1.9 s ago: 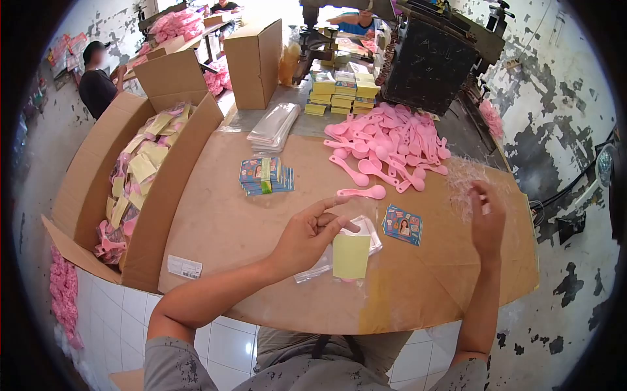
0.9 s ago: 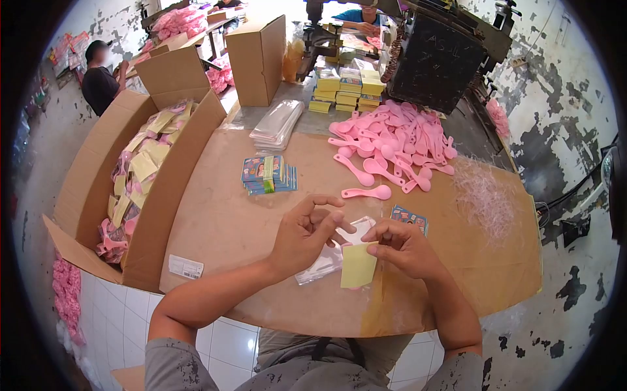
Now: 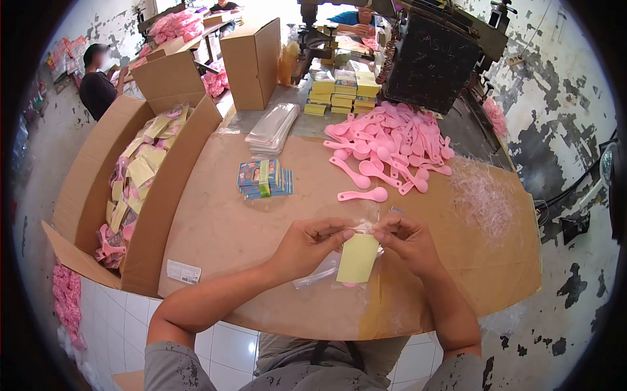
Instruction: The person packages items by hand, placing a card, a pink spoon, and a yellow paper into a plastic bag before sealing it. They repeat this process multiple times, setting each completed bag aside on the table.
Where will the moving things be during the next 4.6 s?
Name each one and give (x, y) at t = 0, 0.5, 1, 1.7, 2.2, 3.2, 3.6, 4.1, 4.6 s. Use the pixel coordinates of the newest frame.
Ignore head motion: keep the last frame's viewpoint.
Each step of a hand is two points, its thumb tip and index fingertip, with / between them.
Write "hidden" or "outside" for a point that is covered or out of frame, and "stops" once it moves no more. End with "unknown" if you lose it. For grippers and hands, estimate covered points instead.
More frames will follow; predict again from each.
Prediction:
clear bag with yellow card and pink spoon: (358, 257) (359, 253) (355, 255) (357, 251) (313, 180) hidden hidden hidden hidden
blue printed card with yellow back: (408, 221) (408, 221) (408, 221) (408, 221) (405, 228) (364, 250) (389, 220) (377, 234) (341, 259)
clear plastic bag: hidden hidden hidden hidden (336, 253) (329, 250) (340, 221) (341, 245) (337, 257)
left hand: (348, 232)/(356, 226) (341, 226)/(354, 224) (345, 231)/(352, 225) (344, 230)/(351, 222) (284, 174)/(290, 171) (341, 227)/(337, 223) (337, 217)/(335, 201) (349, 235)/(351, 212) (348, 237)/(352, 218)
right hand: (377, 237)/(374, 230) (383, 231)/(374, 226) (374, 241)/(369, 232) (372, 244)/(367, 221) (402, 218)/(402, 203) (371, 244)/(370, 234) (395, 213)/(397, 204) (383, 230)/(385, 215) (371, 241)/(363, 229)

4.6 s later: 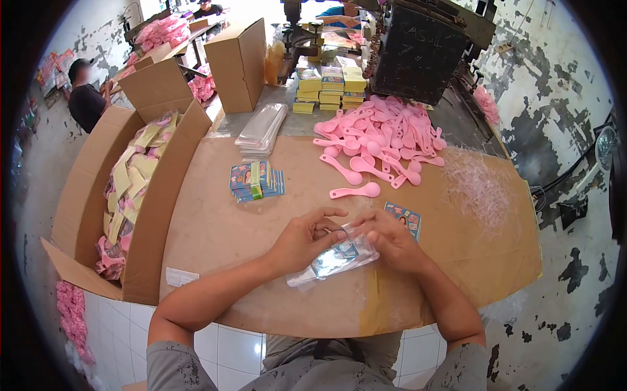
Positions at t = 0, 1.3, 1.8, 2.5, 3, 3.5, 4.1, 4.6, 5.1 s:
blue printed card with yellow back: (335, 257) (342, 264) (337, 271) (328, 284) (326, 292) (327, 273) (336, 261) (343, 247) (346, 247)
clear plastic bag: (331, 256) (341, 258) (345, 247) (329, 278) (327, 286) (328, 269) (336, 259) (343, 247) (346, 247)
pink plastic spoon: (357, 191) (336, 256) hidden hidden hidden hidden hidden (351, 221) (346, 223)
left hand: (341, 234)/(344, 215) (345, 233)/(351, 224) (342, 253)/(349, 219) (344, 254)/(348, 224) (347, 266)/(346, 237) (342, 246)/(344, 223) (338, 231)/(339, 217) (330, 225)/(334, 217) (325, 229)/(332, 222)
right hand: (365, 238)/(356, 226) (374, 226)/(370, 202) (383, 240)/(375, 232) (365, 226)/(362, 211) (352, 234)/(350, 222) (495, 204)/(493, 191) (353, 239)/(346, 221) (362, 223)/(356, 219) (371, 228)/(364, 223)

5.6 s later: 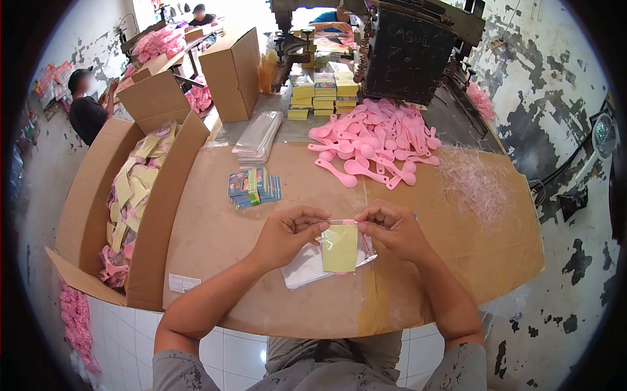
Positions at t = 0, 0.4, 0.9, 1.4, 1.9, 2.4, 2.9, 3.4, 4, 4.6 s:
blue printed card with yellow back: (340, 248) (340, 247) (343, 233) hidden hidden hidden hidden hidden hidden hidden
clear plastic bag: (340, 248) (340, 247) (343, 233) hidden hidden hidden hidden hidden hidden hidden
pink plastic spoon: (348, 224) (348, 221) (349, 205) hidden hidden hidden hidden hidden hidden hidden
blue printed card with yellow back: (379, 231) (379, 231) (388, 228) (394, 225) (397, 223) (354, 248) (348, 250) (348, 252) (351, 237) (340, 246)
clear plastic bag: hidden hidden hidden (325, 254) (332, 256) (328, 254) (324, 235) (324, 227) (325, 248) (324, 264)
left hand: (323, 225)/(328, 216) (323, 225)/(328, 213) (331, 240)/(332, 231) (256, 168)/(260, 158) (330, 248)/(329, 231) (326, 238)/(323, 234) (316, 231)/(319, 215) (318, 229)/(323, 222) (324, 238)/(327, 236) (332, 250)/(336, 244)
right hand: (360, 227)/(357, 221) (358, 226)/(353, 207) (359, 230)/(355, 206) (400, 220)/(398, 199) (406, 218)/(405, 208) (369, 245)/(364, 233) (358, 245)/(351, 232) (357, 246)/(350, 233) (362, 233)/(357, 220) (355, 240)/(347, 227)

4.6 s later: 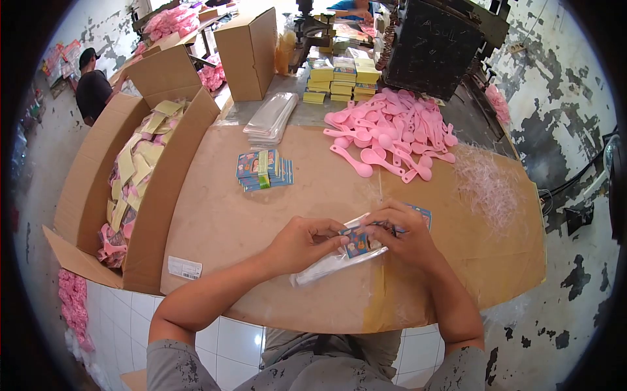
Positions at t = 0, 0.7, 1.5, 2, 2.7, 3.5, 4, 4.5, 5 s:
blue printed card with yellow back: (361, 240) (345, 237) (348, 238) (350, 239) (335, 254) (331, 277) (357, 258) (337, 281) (332, 282)
clear plastic bag: (333, 256) (332, 248) (335, 251) (336, 252) (334, 255) (333, 263) (354, 241) (341, 265) (336, 270)
pink plastic spoon: hidden hidden (383, 197) (384, 199) (372, 208) (335, 264) (341, 260) (347, 255) (344, 252)
left hand: (345, 242)/(348, 236) (339, 232)/(346, 225) (343, 233)/(349, 221) (344, 236)/(351, 226) (344, 234)/(350, 221) (346, 237)/(355, 224) (349, 246)/(356, 212) (339, 243)/(349, 213) (345, 250)/(350, 211)
right hand: (369, 233)/(363, 219) (360, 230)/(361, 222) (392, 183)/(393, 168) (396, 179)/(399, 164) (382, 196)/(392, 169) (363, 230)/(354, 222) (372, 208)/(365, 190) (357, 230)/(351, 211) (357, 232)/(359, 215)

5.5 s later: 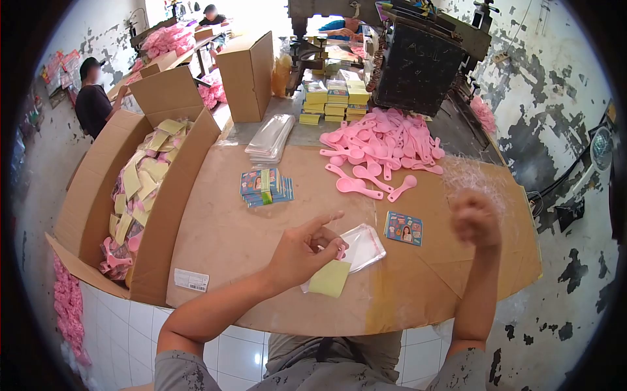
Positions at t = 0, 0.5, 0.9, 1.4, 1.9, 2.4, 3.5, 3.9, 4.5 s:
blue printed card with yellow back: (329, 278) (346, 265) (349, 261) (356, 264) (355, 266) (353, 251) hidden hidden hidden
clear plastic bag: (331, 269) (346, 259) (349, 255) (355, 259) (355, 260) (351, 244) hidden hidden hidden
pink plastic spoon: (341, 254) (348, 242) (352, 238) (358, 239) (356, 239) (351, 221) hidden hidden hidden
blue printed card with yellow back: (404, 228) (404, 228) (404, 228) (404, 228) (404, 228) hidden (380, 251) (379, 227) (363, 243)
clear plastic bag: hidden hidden hidden hidden hidden hidden (334, 255) (333, 241) (333, 269)
left hand: (339, 246)/(342, 215) (339, 231)/(345, 225) (336, 234)/(343, 225) (336, 238)/(345, 232) (341, 239)/(344, 233) (337, 243)/(338, 230) (330, 234)/(333, 224) (334, 231)/(336, 230) (345, 250)/(347, 248)
right hand: (454, 210)/(450, 211) (429, 216)/(427, 196) (361, 234)/(357, 229) (374, 236)/(365, 230) (371, 236)/(364, 226) (375, 233)/(370, 223) (381, 249)/(378, 243) (381, 227)/(377, 219) (366, 238)/(360, 226)

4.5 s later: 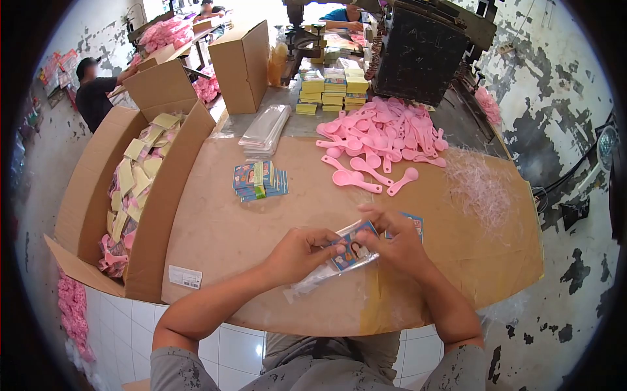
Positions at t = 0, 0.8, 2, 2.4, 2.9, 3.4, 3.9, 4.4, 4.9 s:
blue printed card with yellow back: (354, 246) (329, 258) hidden (327, 295) (309, 306) (320, 281) (328, 275) (340, 255) (351, 252)
clear plastic bag: (326, 268) (324, 261) (344, 253) (351, 258) (332, 276) (340, 260) (340, 256) (348, 249) (350, 251)
pink plastic spoon: (405, 180) (397, 193) (366, 264) hidden hidden hidden hidden hidden (345, 276)
left hand: (339, 248)/(342, 246) (337, 240)/(343, 233) (342, 265)/(348, 216) (342, 256)/(352, 230) (339, 258)/(342, 230) (333, 238)/(340, 215) (331, 233)/(331, 207) (332, 233)/(338, 220) (330, 235)/(339, 224)
right hand: (361, 237)/(355, 223) (397, 197)/(394, 183) (374, 245)/(366, 241) (372, 234)/(367, 221) (351, 243)/(349, 229) (482, 194)/(480, 180) (358, 247)/(353, 220) (359, 238)/(352, 227) (370, 229)/(363, 225)

